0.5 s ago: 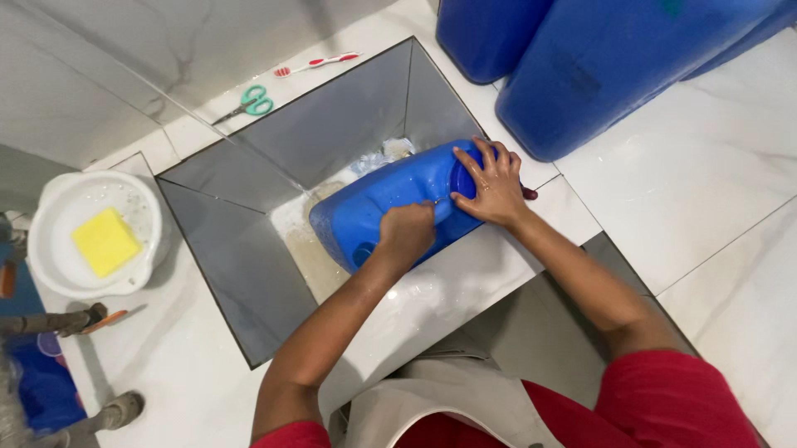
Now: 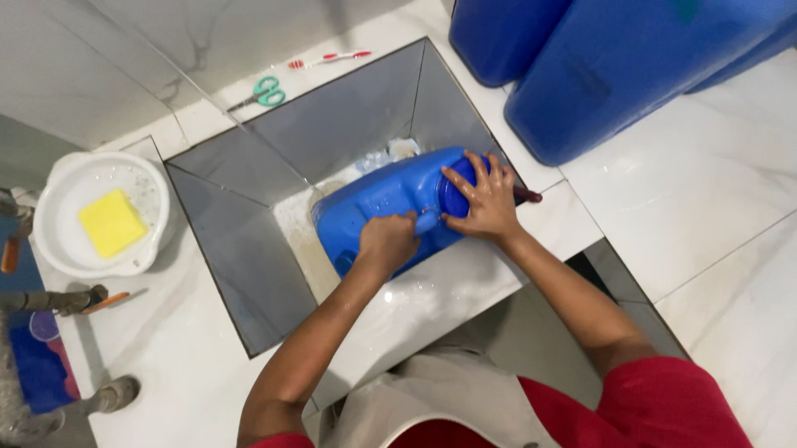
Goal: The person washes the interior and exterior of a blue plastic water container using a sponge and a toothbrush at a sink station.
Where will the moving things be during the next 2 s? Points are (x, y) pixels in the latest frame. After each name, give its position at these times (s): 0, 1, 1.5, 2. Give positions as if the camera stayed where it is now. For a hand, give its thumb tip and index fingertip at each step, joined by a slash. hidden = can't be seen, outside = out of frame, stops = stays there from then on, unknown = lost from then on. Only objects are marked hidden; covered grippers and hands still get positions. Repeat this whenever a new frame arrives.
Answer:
blue plastic water container: (396, 212) (442, 149) outside outside
left hand: (414, 230)/(410, 220) (450, 204)/(384, 210) unknown
right hand: (443, 214)/(443, 164) (546, 190)/(545, 169) (630, 225)/(626, 206) (624, 221)/(619, 204)

